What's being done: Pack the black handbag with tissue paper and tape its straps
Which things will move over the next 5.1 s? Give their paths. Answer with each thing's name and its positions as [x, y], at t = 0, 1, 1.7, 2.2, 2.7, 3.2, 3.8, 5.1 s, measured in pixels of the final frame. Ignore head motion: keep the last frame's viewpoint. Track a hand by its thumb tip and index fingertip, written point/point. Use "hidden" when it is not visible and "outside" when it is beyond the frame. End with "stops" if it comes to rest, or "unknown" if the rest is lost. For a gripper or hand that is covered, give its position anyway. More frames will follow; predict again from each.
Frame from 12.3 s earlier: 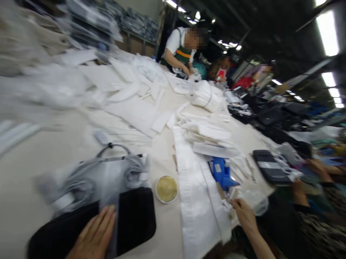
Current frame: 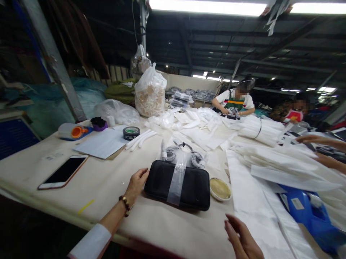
black handbag with wrapped straps: [178, 178] [181, 185] [178, 182] [177, 185] [181, 186] [178, 187] [179, 187] [182, 190]
left hand: [148, 171]/[148, 169] [157, 168]/[155, 170] [172, 164]/[171, 159] [169, 166]/[172, 163] [170, 164]/[166, 157] [210, 171]/[203, 172] [207, 173]/[203, 175] [208, 172]/[208, 174]
right hand: [227, 221]/[225, 213] [204, 180]/[207, 175] [160, 149]/[160, 145] [171, 145]/[172, 142] [190, 143]/[196, 138] [206, 157]/[208, 161] stops

